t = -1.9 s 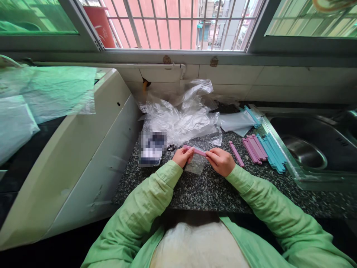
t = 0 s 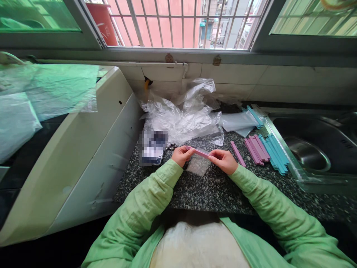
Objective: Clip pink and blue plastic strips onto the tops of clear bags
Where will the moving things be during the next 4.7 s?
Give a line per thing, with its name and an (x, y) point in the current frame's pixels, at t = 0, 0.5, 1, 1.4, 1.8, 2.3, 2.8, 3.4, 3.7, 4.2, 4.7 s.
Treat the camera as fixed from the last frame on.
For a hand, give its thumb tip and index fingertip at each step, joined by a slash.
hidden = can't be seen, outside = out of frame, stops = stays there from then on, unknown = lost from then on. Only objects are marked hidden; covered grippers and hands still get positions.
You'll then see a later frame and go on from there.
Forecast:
pink plastic clip strip: (201, 153) (201, 153) (204, 146) (205, 146) (203, 148) (202, 148) (198, 143) (201, 149) (201, 152) (207, 142) (248, 114)
small folded clear bag: (198, 165) (198, 164) (203, 158) (204, 158) (203, 158) (202, 158) (199, 155) (200, 159) (200, 164) (206, 153) (240, 121)
left hand: (197, 148)/(193, 151) (196, 148)/(193, 152) (204, 159)/(199, 161) (203, 158)/(200, 162) (203, 157)/(199, 158) (197, 148)/(193, 151) (192, 144)/(188, 148) (197, 148)/(192, 152) (201, 152)/(194, 153) (208, 152)/(202, 153) (232, 118)/(230, 121)
right hand: (207, 157)/(208, 159) (208, 156)/(209, 158) (213, 151)/(214, 153) (214, 150)/(215, 152) (212, 152)/(213, 153) (210, 156)/(211, 154) (207, 160)/(209, 162) (211, 153)/(210, 149) (210, 155)/(210, 154) (219, 148)/(218, 148) (253, 122)/(254, 123)

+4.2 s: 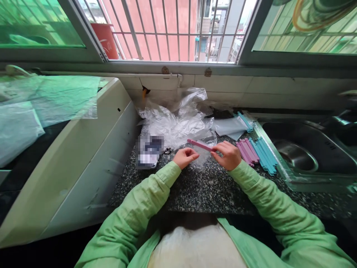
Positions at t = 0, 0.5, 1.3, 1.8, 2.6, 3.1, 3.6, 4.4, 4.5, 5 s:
pink plastic clip strip: (201, 146) (238, 119) (235, 126) (234, 125) stops
small folded clear bag: (200, 156) (231, 126) (230, 130) (223, 127) stops
clear plastic bag: hidden hidden hidden (192, 126) (191, 121) (198, 113) (202, 126) (205, 171) (204, 173) (203, 180)
left hand: (201, 155)/(196, 156) (224, 123)/(222, 126) (222, 124)/(221, 125) (192, 120)/(189, 121) (192, 124)/(182, 125) (195, 109)/(186, 106) (185, 113)/(183, 112) (187, 199)/(187, 200) (186, 201)/(187, 204) (187, 170)/(185, 174)
right hand: (211, 151)/(210, 151) (242, 126)/(244, 127) (236, 128)/(240, 130) (221, 118)/(221, 118) (194, 106)/(195, 108) (204, 87)/(207, 91) (220, 105)/(222, 109) (237, 211)/(240, 216) (238, 215)/(242, 222) (228, 169)/(229, 171)

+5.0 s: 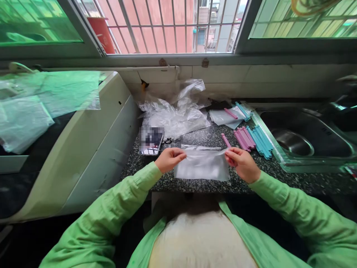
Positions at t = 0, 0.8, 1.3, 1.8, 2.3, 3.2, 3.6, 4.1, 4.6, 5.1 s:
clear plastic bag: (202, 163) (203, 162) (203, 162) (201, 163) (199, 164) (199, 165) (199, 166) (197, 167) (198, 172) (194, 168)
left hand: (187, 155)/(185, 159) (176, 159)/(176, 161) (183, 172)/(183, 173) (179, 178)/(178, 183) (180, 181)/(180, 185) (184, 188)/(183, 175) (184, 193)/(185, 183) (181, 193)/(183, 188) (178, 192)/(182, 191) (174, 181)/(176, 178)
right hand: (224, 152)/(226, 154) (233, 167)/(233, 170) (224, 177)/(225, 180) (223, 174)/(226, 178) (217, 148)/(217, 147) (209, 148)/(208, 147) (211, 150)/(209, 147) (221, 185)/(218, 174) (223, 193)/(221, 185) (220, 173)/(217, 174)

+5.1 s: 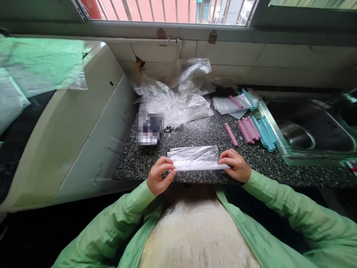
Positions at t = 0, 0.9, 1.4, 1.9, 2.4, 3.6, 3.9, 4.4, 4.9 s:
clear plastic bag: (195, 159) (194, 153) (194, 153) (200, 149) (199, 152) (199, 130) (197, 132) (199, 140) (201, 146)
left hand: (175, 173)/(177, 169) (176, 159)/(172, 164) (182, 166)/(179, 164) (198, 152)/(195, 155) (193, 151)/(198, 154) (193, 128)/(191, 130) (189, 129)/(189, 129) (197, 134)/(198, 135) (202, 134)/(200, 137)
right hand: (221, 164)/(218, 165) (216, 152)/(218, 153) (207, 162)/(207, 159) (208, 158)/(211, 160) (204, 138)/(203, 151) (209, 130)/(209, 132) (209, 131)/(210, 136) (199, 137)/(199, 134) (203, 134)/(205, 137)

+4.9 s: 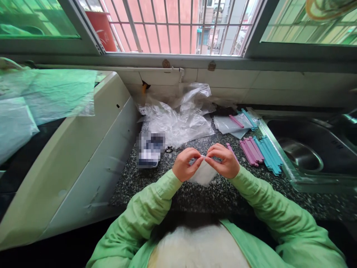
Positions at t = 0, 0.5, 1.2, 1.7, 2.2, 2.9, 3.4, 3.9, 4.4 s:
clear plastic bag: (204, 171) (208, 162) (208, 161) (207, 161) (207, 164) (204, 169) (202, 167) (200, 171) (199, 168)
left hand: (204, 158)/(202, 161) (203, 160)/(201, 162) (200, 158)/(197, 159) (202, 156)/(198, 160) (205, 162)/(200, 163) (207, 164)/(202, 161) (202, 158)/(198, 163) (203, 158)/(200, 158) (199, 154)/(194, 158)
right hand: (205, 159)/(207, 161) (213, 152)/(215, 156) (214, 147)/(217, 151) (215, 148)/(216, 151) (213, 151)/(214, 154) (207, 155)/(209, 159) (206, 157)/(209, 158) stops

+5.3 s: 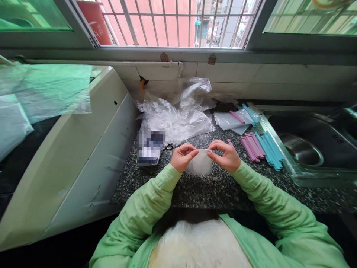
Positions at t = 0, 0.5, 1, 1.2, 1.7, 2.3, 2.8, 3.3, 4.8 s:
clear plastic bag: (200, 162) (201, 162) (200, 161) (199, 160) (196, 156) (196, 158) (199, 162) (201, 154) (197, 155)
pink plastic clip strip: (230, 143) (230, 143) (230, 143) (230, 143) (230, 143) (230, 143) (230, 143) (230, 143) (214, 142)
left hand: (200, 151)/(197, 154) (202, 152)/(199, 147) (201, 149)/(198, 152) (199, 148)/(197, 152) (192, 144)/(191, 147) (197, 146)/(193, 150) (201, 149)/(198, 148) (199, 149)/(194, 152) (196, 149)/(192, 151)
right hand: (207, 152)/(209, 153) (208, 151)/(210, 155) (204, 155)/(207, 157) (205, 154)/(206, 158) (205, 157)/(206, 160) (205, 158)/(205, 154) (205, 156)/(206, 159) (209, 149)/(211, 153) (217, 145)/(216, 143)

